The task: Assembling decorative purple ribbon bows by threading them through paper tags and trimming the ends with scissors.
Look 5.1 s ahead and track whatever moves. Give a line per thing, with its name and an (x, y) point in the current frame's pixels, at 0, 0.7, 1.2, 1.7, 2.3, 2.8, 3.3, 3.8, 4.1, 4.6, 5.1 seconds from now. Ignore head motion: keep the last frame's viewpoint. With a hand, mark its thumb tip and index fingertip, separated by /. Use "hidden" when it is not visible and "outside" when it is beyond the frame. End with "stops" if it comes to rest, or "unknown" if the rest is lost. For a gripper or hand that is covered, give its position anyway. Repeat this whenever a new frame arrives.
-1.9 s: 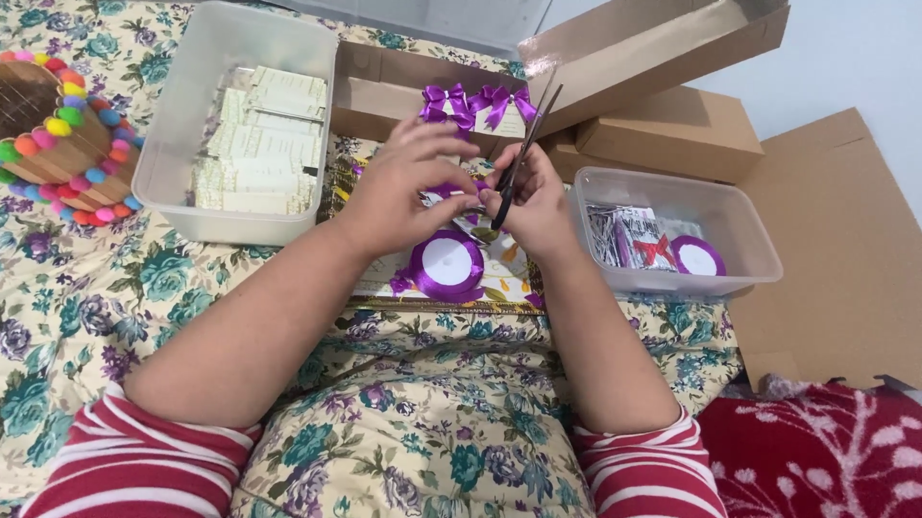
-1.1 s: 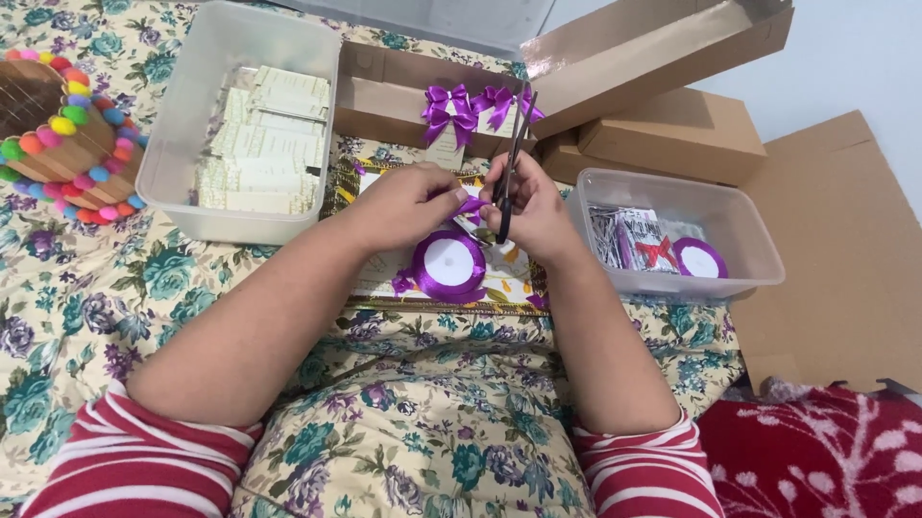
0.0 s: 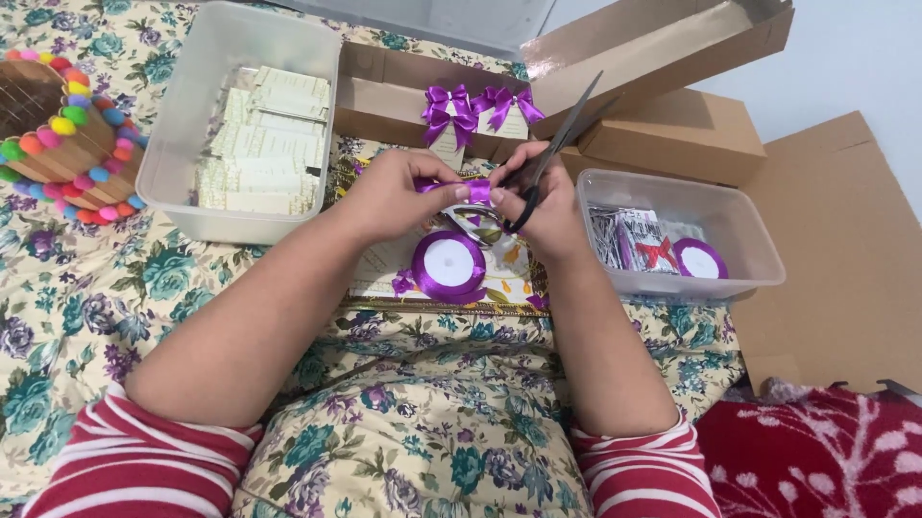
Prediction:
black-handled scissors: (549, 157) (538, 158) (544, 151) (547, 153) (554, 161) (543, 159) (531, 158) (536, 155) (484, 179) (476, 197) (489, 189)
purple ribbon piece: (470, 190) (469, 194) (459, 190) (462, 192) (463, 194) (470, 196) (463, 196) (464, 192) (432, 164) (432, 167) (439, 183)
left hand: (457, 197)/(461, 193) (460, 201)/(463, 195) (471, 201)/(480, 192) (464, 196)/(469, 189) (458, 201)/(459, 201) (459, 204)/(460, 203) (467, 197)/(468, 177) (454, 192)/(457, 205) (444, 168)/(445, 173) (447, 172)/(444, 176) (450, 191)/(457, 191)
right hand: (487, 192)/(511, 164) (487, 193)/(513, 169) (490, 185)/(517, 163) (490, 186)/(518, 163) (489, 191)/(524, 163) (486, 194)/(514, 175) (484, 191)/(508, 170) (486, 185)/(506, 168) (467, 222)/(470, 200) (463, 243)/(467, 221) (464, 232)/(476, 172)

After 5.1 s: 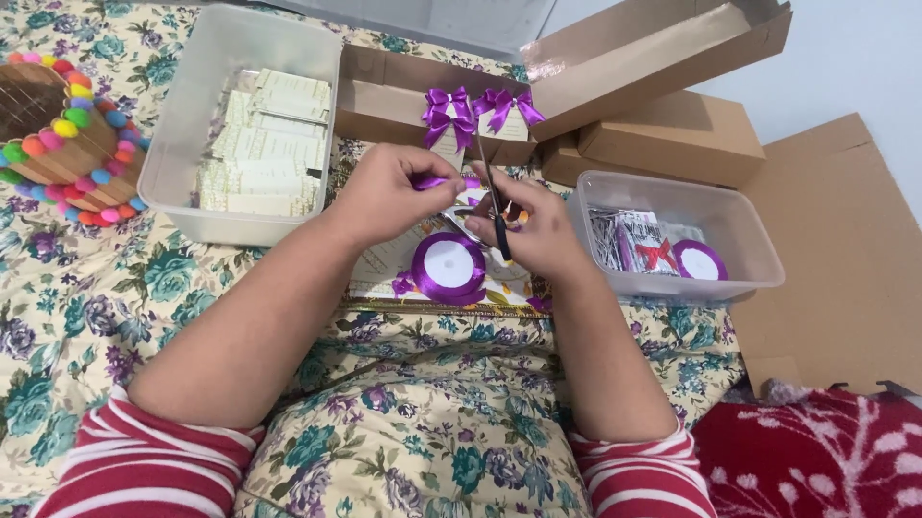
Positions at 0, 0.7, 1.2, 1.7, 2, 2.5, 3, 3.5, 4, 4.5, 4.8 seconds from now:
black-handled scissors: (490, 189) (483, 224) (469, 196) (469, 196) (471, 199) (469, 199) stops
purple ribbon piece: (439, 183) (453, 172) (457, 164) (458, 163) (458, 165) (459, 166) (458, 167) (443, 169) stops
left hand: (451, 191)/(457, 191) (462, 175)/(466, 179) (457, 169)/(461, 176) (455, 169)/(461, 177) (456, 171)/(462, 178) (459, 172)/(464, 178) (457, 173)/(463, 179) (455, 170)/(460, 177) (457, 176)/(461, 184) stops
right hand: (465, 232)/(477, 172) (449, 261)/(463, 230) (429, 226)/(449, 208) (429, 227)/(449, 213) (434, 233)/(453, 218) (433, 228)/(450, 217) (432, 227)/(450, 224) (428, 232)/(450, 230) (433, 234)/(453, 228) (429, 235)/(450, 233) (431, 235)/(452, 237)

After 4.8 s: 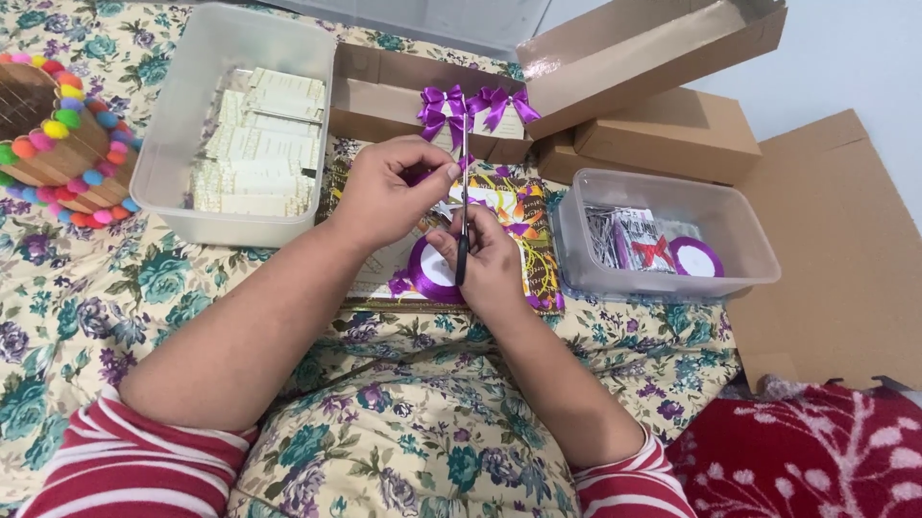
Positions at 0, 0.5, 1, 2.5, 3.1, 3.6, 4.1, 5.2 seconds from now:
black-handled scissors: (464, 204) (467, 205) (468, 204) (488, 227) stops
purple ribbon piece: (438, 173) (442, 172) (443, 174) (459, 175) (473, 183) (486, 177) (460, 201) (451, 184)
left hand: (448, 176)/(455, 179) (450, 179)/(457, 182) (450, 182)/(457, 186) (463, 193)/(452, 162) (445, 175)/(447, 180) (464, 232)/(462, 223) (438, 206)/(454, 221) (444, 195)/(451, 164)
right hand: (427, 234)/(449, 235) (430, 239)/(451, 234) (433, 238)/(453, 232) (478, 208)/(493, 176) (513, 173)/(516, 176) (517, 164)/(525, 161) (507, 164)/(477, 128) (460, 206)/(464, 172)

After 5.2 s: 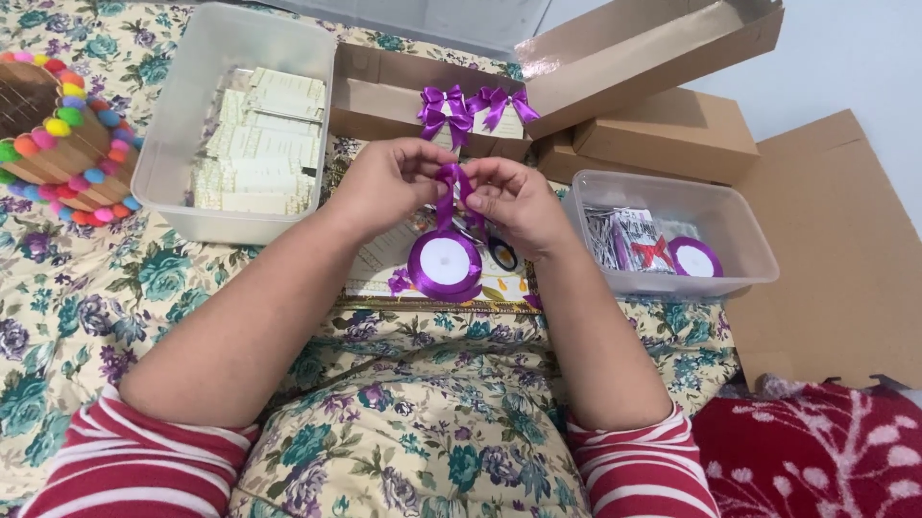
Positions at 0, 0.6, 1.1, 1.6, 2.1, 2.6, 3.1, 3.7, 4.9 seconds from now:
left hand: (444, 194)/(451, 163) (441, 181)/(443, 171) (452, 191)/(451, 182) (461, 204)/(460, 174) (447, 196)/(450, 154) (450, 207)/(452, 175) (448, 202)/(449, 145) (455, 198)/(456, 156) (450, 198)/(452, 156)
right hand: (460, 205)/(464, 170) (465, 189)/(473, 175) (464, 187)/(469, 160) (452, 192)/(469, 185) (469, 184)/(484, 151) (470, 204)/(476, 151) (462, 197)/(477, 147) (463, 192)/(472, 175) (461, 199)/(471, 151)

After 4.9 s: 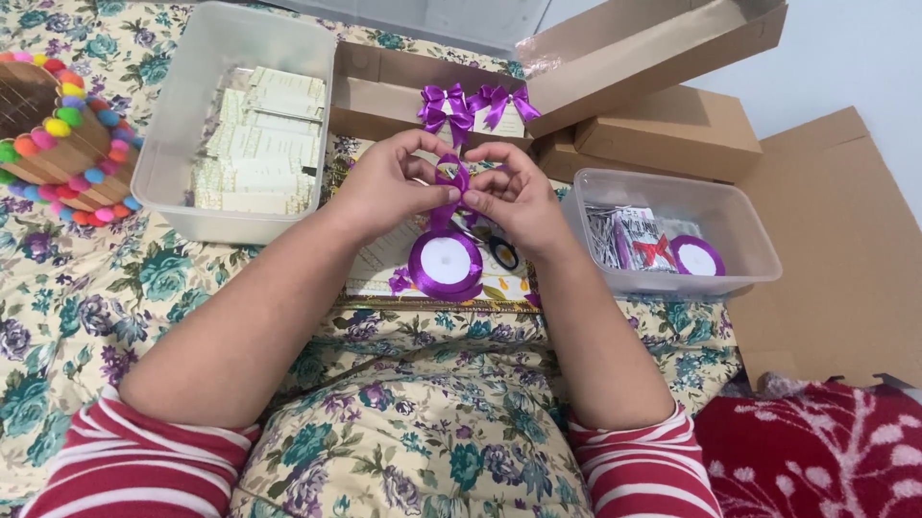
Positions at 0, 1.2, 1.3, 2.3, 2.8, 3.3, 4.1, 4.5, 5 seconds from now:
silver twist tie: hidden hidden hidden (476, 215) (481, 209) (486, 203) (511, 165) hidden hidden
left hand: (450, 197)/(452, 155) (458, 205)/(460, 171) (460, 202)/(462, 168) (457, 186)/(454, 155) (460, 189)/(450, 171) (467, 207)/(462, 174) (461, 195)/(455, 177) (459, 196)/(451, 171) (461, 200)/(449, 178)
right hand: (461, 198)/(471, 150) (621, 245)/(619, 239) (629, 239)/(627, 230) (477, 238)/(482, 227) (471, 216)/(474, 205) (487, 213)/(494, 203) (508, 193)/(514, 186) (462, 220)/(468, 206) (460, 215)/(464, 205)

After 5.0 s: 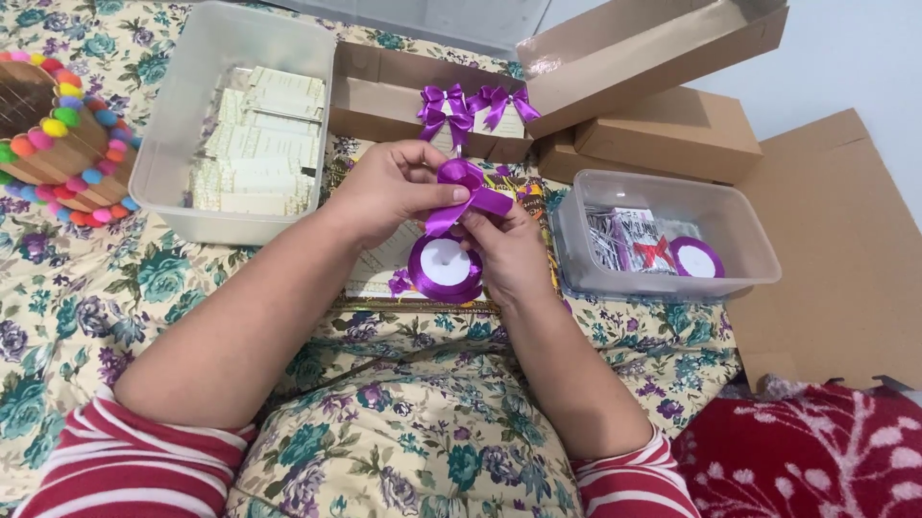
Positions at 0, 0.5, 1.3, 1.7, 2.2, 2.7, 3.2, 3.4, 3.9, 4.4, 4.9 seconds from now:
purple ribbon piece: (465, 193) (461, 199) (459, 205) (462, 213) (464, 209) (457, 201) (463, 201) (467, 202) (464, 209) (467, 206) (459, 210)
left hand: (462, 196)/(450, 175) (459, 201)/(451, 184) (460, 208)/(456, 192) (459, 212)/(456, 199) (462, 207)/(461, 196) (456, 191)/(456, 186) (460, 190)/(459, 182) (461, 198)/(465, 187) stops
right hand: (460, 212)/(464, 202) (461, 218)/(466, 200) (476, 195)/(476, 191) (484, 206)/(476, 206) (487, 209)/(474, 208) (485, 214)/(471, 217) (462, 209)/(454, 219) (458, 212)/(452, 218) (464, 206)/(471, 169) (478, 207)/(496, 174) (473, 201)/(473, 184)

